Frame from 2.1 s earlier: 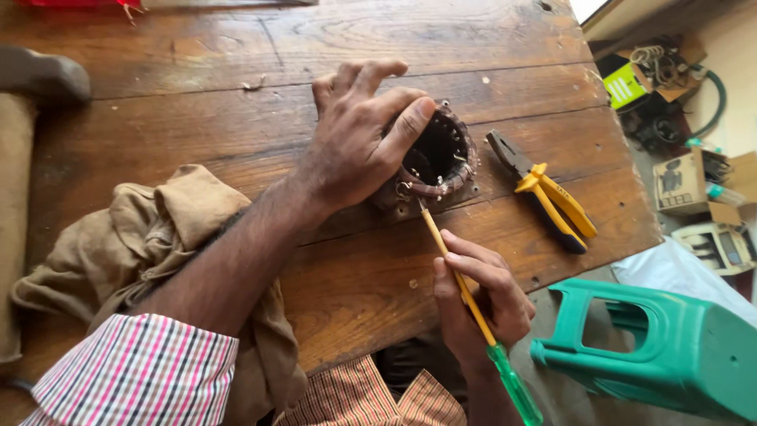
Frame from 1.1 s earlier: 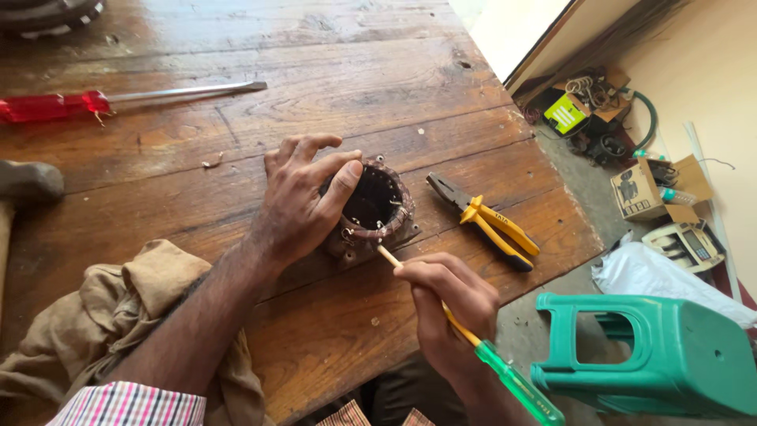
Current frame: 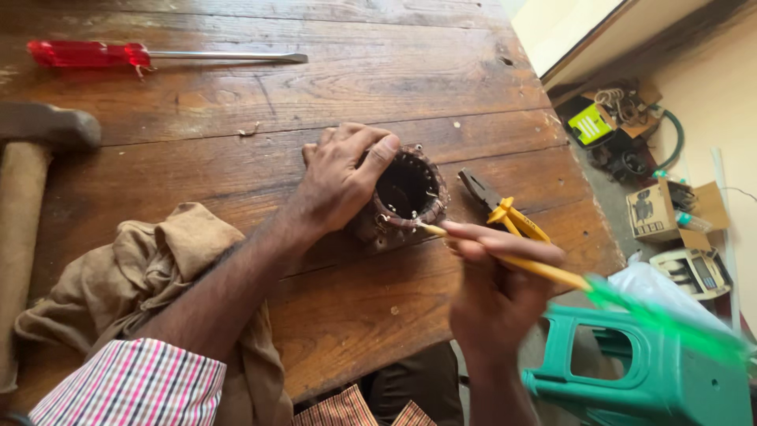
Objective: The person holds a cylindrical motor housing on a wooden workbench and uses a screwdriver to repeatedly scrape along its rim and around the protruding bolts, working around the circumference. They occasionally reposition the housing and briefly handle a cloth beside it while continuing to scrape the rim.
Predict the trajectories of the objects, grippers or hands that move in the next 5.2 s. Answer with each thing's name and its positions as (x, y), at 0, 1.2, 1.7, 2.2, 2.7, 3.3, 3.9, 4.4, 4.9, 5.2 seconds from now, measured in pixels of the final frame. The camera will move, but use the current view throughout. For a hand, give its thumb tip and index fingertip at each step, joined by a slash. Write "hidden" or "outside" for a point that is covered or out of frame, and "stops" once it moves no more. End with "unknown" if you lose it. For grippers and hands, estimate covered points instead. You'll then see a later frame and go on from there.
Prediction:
screwdriver with green handle and yellow shaft: (565, 278) (575, 342) (591, 369) (570, 325) (546, 348) (534, 332) (541, 332) (529, 334) (547, 315) (578, 273)
right hand: (469, 239)/(494, 240) (467, 253)/(496, 261) (482, 266)/(517, 279) (460, 257)/(487, 258) (460, 282)/(488, 284) (448, 284)/(475, 275) (458, 297)/(482, 277) (481, 276)/(471, 262) (486, 267)/(489, 250) (501, 232)/(500, 232)

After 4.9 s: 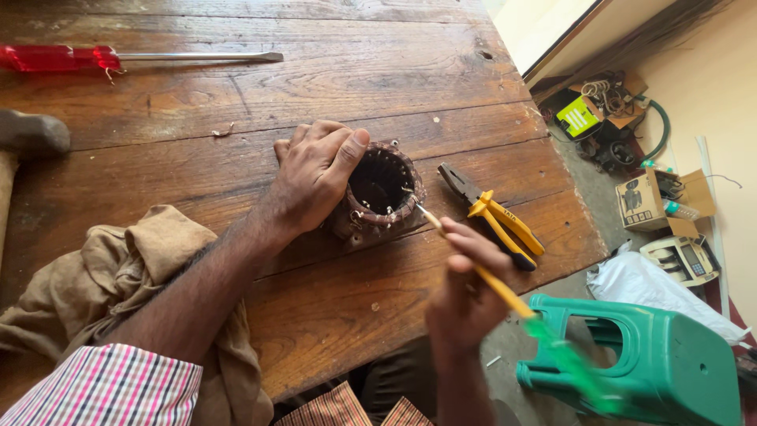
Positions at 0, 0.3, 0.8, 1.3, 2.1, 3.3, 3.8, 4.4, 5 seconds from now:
screwdriver with green handle and yellow shaft: (516, 303) (545, 260) (532, 256) (537, 253) (515, 240) (599, 230) (433, 134) (386, 144) (372, 156)
right hand: (456, 258)/(460, 240) (471, 223)/(470, 223) (465, 221)/(468, 219) (464, 218)/(467, 212) (453, 209)/(451, 209) (493, 203)/(491, 200) (426, 197)/(417, 185) (402, 190)/(410, 191) (398, 191)/(389, 173)

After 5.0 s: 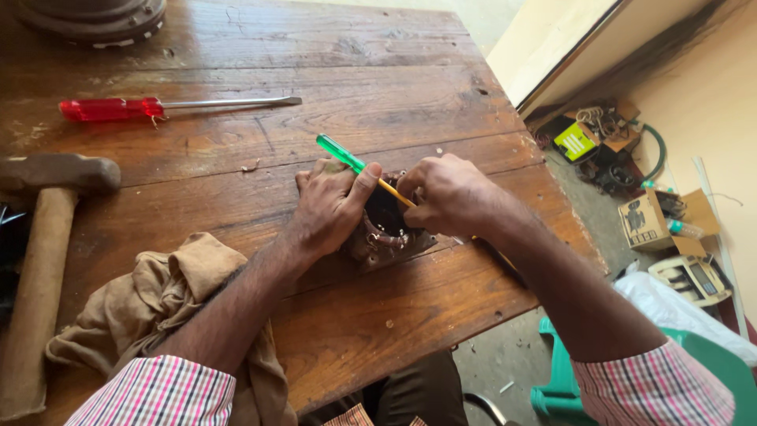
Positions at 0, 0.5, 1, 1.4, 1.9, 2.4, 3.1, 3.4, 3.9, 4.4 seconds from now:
screwdriver with green handle and yellow shaft: (386, 186) (572, 223) (518, 210) (513, 196) (500, 173) (511, 168) (420, 223) (419, 225) (425, 229) (424, 230)
right hand: (409, 216)/(401, 200) (496, 215)/(483, 211) (450, 208)/(446, 209) (449, 204)/(447, 206) (445, 192)/(443, 201) (453, 198)/(452, 209) (432, 234)/(423, 213) (433, 236)/(429, 221) (442, 235)/(432, 223) (447, 241)/(431, 224)

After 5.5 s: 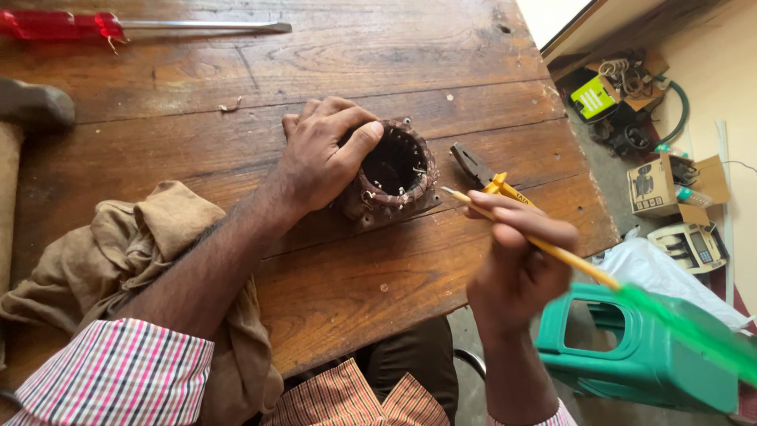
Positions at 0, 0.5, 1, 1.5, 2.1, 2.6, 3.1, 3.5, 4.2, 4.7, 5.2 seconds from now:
screwdriver with green handle and yellow shaft: (594, 272) (541, 250) (542, 248) (538, 239) (540, 238) (565, 248) (617, 287) (548, 235) (597, 272) (585, 288) (542, 234)
right hand: (493, 215)/(497, 206) (471, 210)/(468, 207) (471, 219)/(475, 212) (467, 215)/(470, 210) (471, 213)/(469, 206) (496, 207)/(487, 203) (504, 224)/(498, 208) (475, 216)/(467, 207) (509, 217)/(500, 214) (494, 221)/(489, 210) (469, 205)/(465, 194)

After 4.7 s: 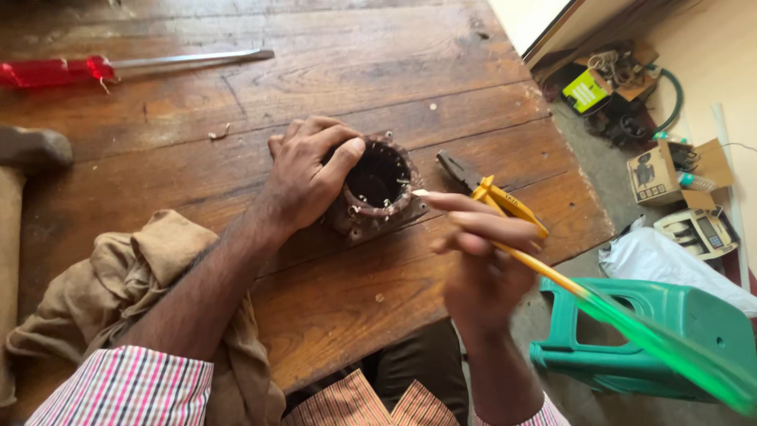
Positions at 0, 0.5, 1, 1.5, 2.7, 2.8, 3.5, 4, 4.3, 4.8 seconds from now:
screwdriver with green handle and yellow shaft: (565, 283) (523, 233) (522, 239) (631, 282) (527, 259) (561, 257) (519, 241) (588, 273) (535, 242) (622, 309)
right hand: (472, 225)/(468, 214) (451, 210)/(446, 200) (451, 219)/(447, 210) (502, 212)/(497, 207) (455, 208)/(456, 204) (466, 210)/(466, 206) (442, 215)/(440, 208) (463, 206)/(468, 197) (437, 210)/(438, 206) (484, 220)/(480, 212)

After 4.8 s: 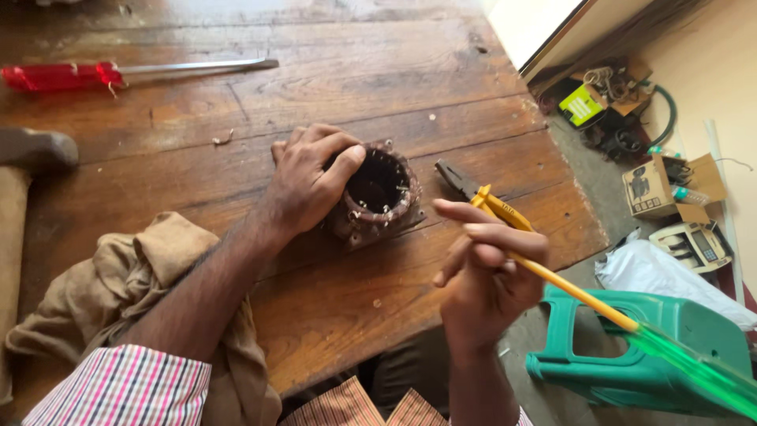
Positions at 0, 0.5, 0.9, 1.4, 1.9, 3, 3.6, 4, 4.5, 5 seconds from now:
screwdriver with green handle and yellow shaft: (613, 315) (576, 280) (529, 247) (597, 317) (582, 296) (529, 270) (515, 286) (509, 316) (538, 263) (548, 283)
right hand: (480, 227)/(476, 219) (459, 224)/(455, 219) (439, 222)/(429, 220) (430, 215)/(427, 212) (461, 223)/(458, 220) (440, 226)/(452, 220) (435, 230)/(452, 234) (455, 241)/(467, 231) (444, 230)/(465, 218) (449, 234)/(466, 233)

